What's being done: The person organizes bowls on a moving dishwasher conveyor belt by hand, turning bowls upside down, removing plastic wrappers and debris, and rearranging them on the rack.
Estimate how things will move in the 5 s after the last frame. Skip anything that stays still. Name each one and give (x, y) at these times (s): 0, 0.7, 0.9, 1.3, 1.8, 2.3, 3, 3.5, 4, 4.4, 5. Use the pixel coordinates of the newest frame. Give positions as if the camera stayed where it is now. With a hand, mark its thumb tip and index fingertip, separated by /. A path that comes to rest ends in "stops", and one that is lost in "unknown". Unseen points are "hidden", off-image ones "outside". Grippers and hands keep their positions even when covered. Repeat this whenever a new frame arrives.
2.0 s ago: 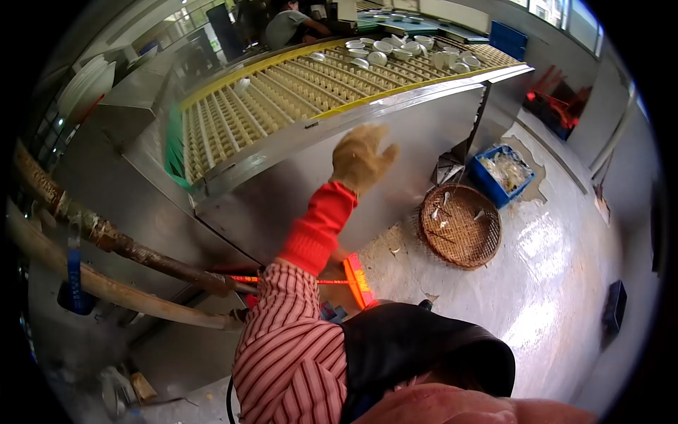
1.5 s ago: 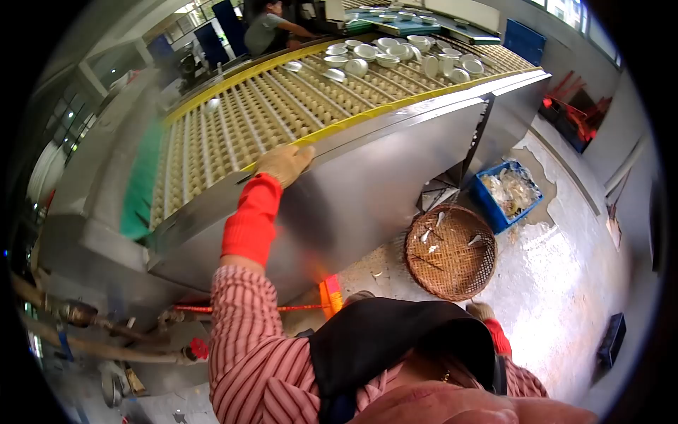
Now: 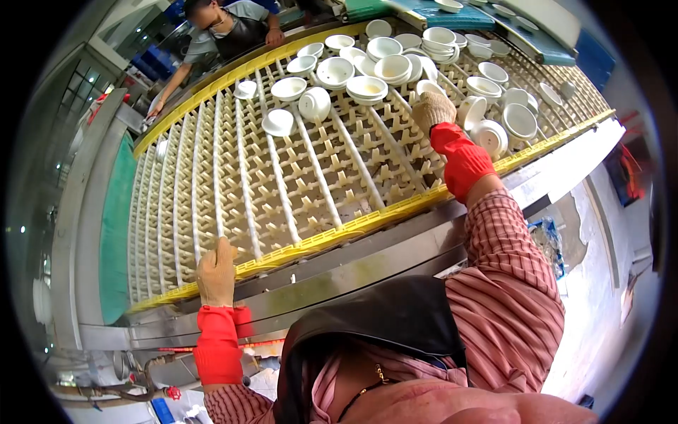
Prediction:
small white bowl: (429, 92) (306, 218) (305, 221) (237, 202) (198, 226) stops
small white bowl: hidden (362, 86) (364, 98) (365, 146) (370, 142) (214, 183) stops
white bowl: hidden hidden hidden hidden hidden hidden (371, 142) (256, 206) (254, 203) (245, 204) (245, 204)
white bowl: (335, 72) (335, 72) (335, 72) (335, 72) (335, 72) (335, 72) (327, 82) (296, 123) (255, 147) stops
white bowl: hidden hidden hidden hidden hidden hidden hidden (345, 128) (345, 128) (345, 128) (298, 140)
white bowl: hidden hidden hidden hidden hidden hidden hidden hidden hidden (404, 66) (364, 106)
left hand: (222, 241)/(230, 253) (287, 221)/(281, 206) (283, 218)/(284, 204) (211, 207)/(209, 189) (225, 222)/(220, 233) (252, 216)/(242, 219) (365, 156)/(362, 153) (242, 186)/(238, 191) (233, 176)/(240, 184) (300, 163)/(280, 149) (289, 121)/(287, 117)
right hand: (417, 101)/(422, 102) (356, 106)/(366, 97) (357, 114)/(372, 110) (347, 162)/(369, 158) (344, 139)/(357, 135) (260, 127)/(266, 119) (327, 91)/(341, 86) (296, 115)/(281, 101) (360, 84)/(365, 62) (368, 85)/(383, 82) (368, 95)/(352, 84)

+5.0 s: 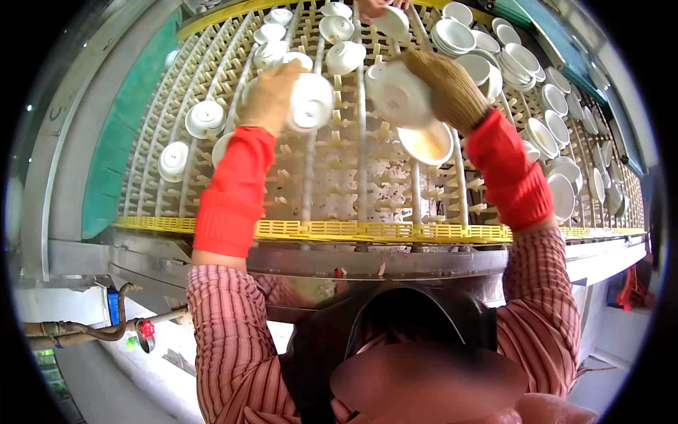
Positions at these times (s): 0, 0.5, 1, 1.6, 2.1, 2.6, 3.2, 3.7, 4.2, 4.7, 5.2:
white bowl: (308, 102) (284, 113) stops
white bowl: (426, 141) (426, 141) (345, 138) (326, 157) (330, 143) stops
white bowl: (403, 93) (345, 86) stops
white bowl: (472, 70) (471, 69) (464, 88) (435, 110) stops
white bowl: hidden hidden hidden (519, 195) (519, 195) (507, 195) (505, 191) (451, 152) (376, 112) (374, 121) (374, 121)
white bowl: hidden hidden hidden (517, 157) (528, 153) (522, 149) (522, 149) (522, 149) (513, 137) (497, 145) (487, 150)
left hand: (303, 79)/(303, 72) (400, 156)/(399, 127) (354, 100)/(349, 111) (315, 109)/(299, 120) (309, 98)/(294, 112) (519, 217)/(523, 175) (527, 219)/(526, 175) (509, 188)/(513, 157) (430, 143)/(415, 130) (524, 183)/(507, 165) (552, 218)/(551, 206)
right hand: (413, 85)/(399, 64) (457, 80)/(463, 66) (459, 74)/(457, 70) (516, 131)/(526, 123) (528, 111)/(529, 117) (511, 84)/(512, 81) (538, 122)/(541, 121) (481, 83)/(487, 79) (515, 164)/(506, 129) (541, 125)/(531, 125) (573, 178)/(573, 168)

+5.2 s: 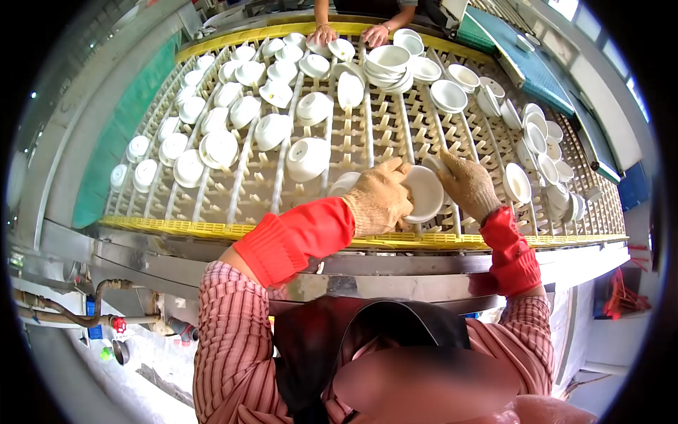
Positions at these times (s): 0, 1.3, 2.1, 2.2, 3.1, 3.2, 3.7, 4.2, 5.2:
white bowl: (420, 194) (257, 182) stops
white bowl: hidden (426, 197) (382, 162) (382, 162) (382, 162) (382, 162) (382, 162) (382, 162) hidden
white bowl: (448, 96) (461, 98) (445, 115) (431, 111) (379, 125) (379, 125) (379, 125) hidden hidden
white bowl: (350, 90) (350, 90) (353, 87) (350, 87) (356, 78) (378, 87) (378, 95) hidden hidden
white bowl: hidden hidden hidden hidden (457, 98) (456, 95) (456, 97) (438, 121) (438, 121)
left hand: (400, 222)/(396, 207) (428, 218)/(428, 195) (347, 93)/(333, 92) (348, 83)/(334, 83) (342, 66)/(338, 66) (361, 74)/(353, 71) (366, 89)/(354, 84) (419, 96)/(409, 88) (423, 133)/(417, 136)
right hand: (439, 171)/(443, 160) (445, 113)/(453, 107) (447, 99)/(446, 97) (439, 98)/(436, 91) (451, 121)/(457, 100) (446, 117)/(450, 105) (446, 107)/(451, 108) (469, 97)/(479, 89) (502, 161)/(497, 152)

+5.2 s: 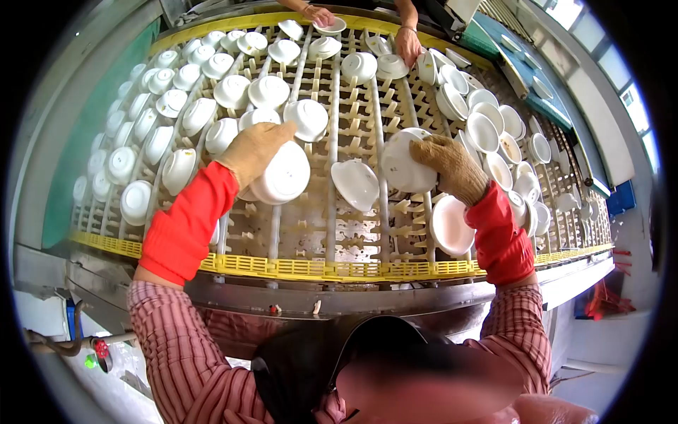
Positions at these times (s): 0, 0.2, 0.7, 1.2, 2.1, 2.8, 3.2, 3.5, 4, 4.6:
white bowl: (280, 172) (290, 169) (249, 174) (249, 174) hidden hidden hidden hidden hidden hidden
white bowl: (409, 160) (377, 113) (290, 168) (290, 168) hidden hidden hidden hidden hidden hidden
shallow white bowl: (355, 184) (355, 184) (352, 187) (350, 191) (316, 189) (243, 203) (242, 190) (231, 220) (207, 209) hidden
white bowl: (453, 225) (453, 225) (453, 225) (453, 225) (453, 225) (327, 206) (282, 234) (282, 234) (293, 218) (299, 212)
white bowl: hidden hidden hidden hidden hidden hidden (457, 217) (462, 205) (346, 196) (346, 196)
white bowl: hidden hidden hidden hidden hidden hidden hidden hidden (516, 176) (454, 117)
left hand: (291, 132)/(290, 137) (286, 129)/(278, 124) (359, 203)/(374, 185) (376, 240)/(393, 218) (312, 150)/(315, 145) (225, 193)/(203, 176) (256, 186)/(237, 167) (225, 170)/(215, 179) (312, 222)/(289, 186) (312, 229)/(312, 208)
right hand: (410, 160)/(404, 149) (391, 106)/(383, 102) (452, 131)/(465, 134) (459, 170)/(473, 172) (478, 179)/(482, 176) (397, 191)/(391, 170) (443, 253)/(444, 215) (457, 197)/(456, 176) (456, 185)/(469, 157) (478, 130)/(479, 111)

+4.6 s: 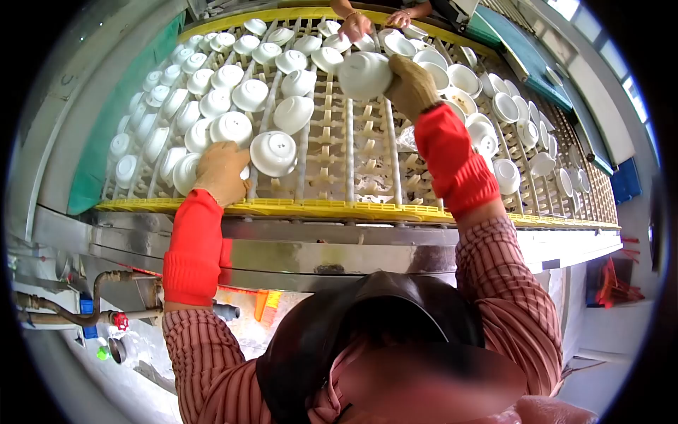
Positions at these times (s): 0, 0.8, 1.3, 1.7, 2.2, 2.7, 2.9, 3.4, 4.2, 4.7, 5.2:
white bowl: (273, 153) (276, 143) (275, 145) (257, 121) (257, 121) (257, 121) (257, 121) (257, 121) hidden hidden hidden
white bowl: (364, 75) (335, 91) (335, 91) (335, 91) (335, 91) hidden hidden hidden hidden hidden hidden
white bowl: hidden hidden hidden (468, 120) (450, 113) (346, 125) (352, 136) (347, 134) stops
white bowl: hidden hidden hidden (476, 132) (473, 134) (417, 107) (410, 103) (410, 103) hidden hidden hidden
white bowl: hidden hidden hidden (434, 83) (434, 83) (434, 83) (434, 83) (434, 83) (442, 83) (393, 97) (360, 138)
clear plastic wrapper: hidden hidden (429, 141) hidden hidden hidden hidden (433, 120) (535, 143) (612, 265) hidden
left hand: (246, 179)/(245, 164) (336, 164)/(336, 144) (352, 156)/(350, 142) (452, 129)/(447, 115) (438, 132)/(437, 128) (345, 91)/(335, 99) (374, 106)/(351, 100) (401, 111)/(402, 114) (468, 106)/(454, 91) (396, 70)/(385, 74) (468, 122)/(458, 108)
right hand: (389, 81)/(387, 65) (417, 84)/(423, 85) (430, 81)/(431, 78) (478, 132)/(486, 119) (482, 122)/(476, 119) (451, 95)/(443, 87) (461, 117)/(464, 100) (488, 129)/(481, 127) (528, 150)/(526, 151) (604, 236)/(603, 229) (537, 156)/(543, 136)

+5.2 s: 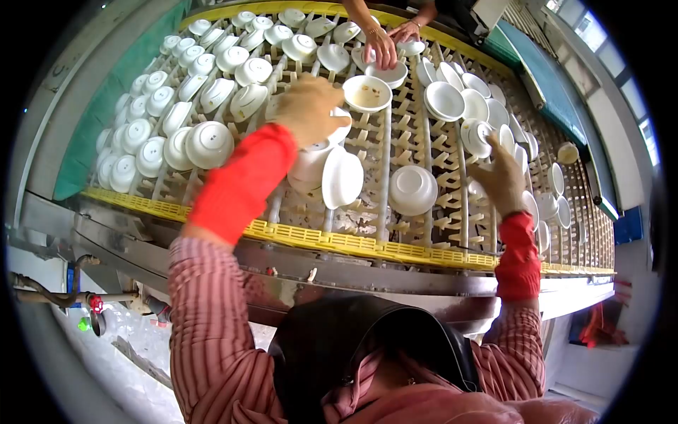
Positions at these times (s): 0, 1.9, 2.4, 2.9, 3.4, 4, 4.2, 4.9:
stained white bowl: (367, 93) (314, 129) (313, 127) hidden hidden hidden hidden hidden
white bowl: (444, 101) (446, 122) (340, 79) (340, 79) (340, 79) hidden hidden hidden
white bowl: hidden hidden hidden hidden (511, 146) (509, 140) (507, 150) (491, 162)
left hand: (345, 117)/(335, 99) (307, 135)/(311, 108) (291, 119)/(301, 91) (379, 142)/(377, 123) (343, 147)/(325, 135) (367, 146)/(358, 122) (413, 170)/(412, 143) (509, 224)/(515, 198)
right hand: (479, 167)/(494, 139) (448, 103)/(447, 95) (422, 141)/(431, 114) (461, 144)/(464, 125) (453, 130)/(454, 120) (499, 145)/(502, 147) (513, 136)/(501, 136) (542, 199)/(550, 184)

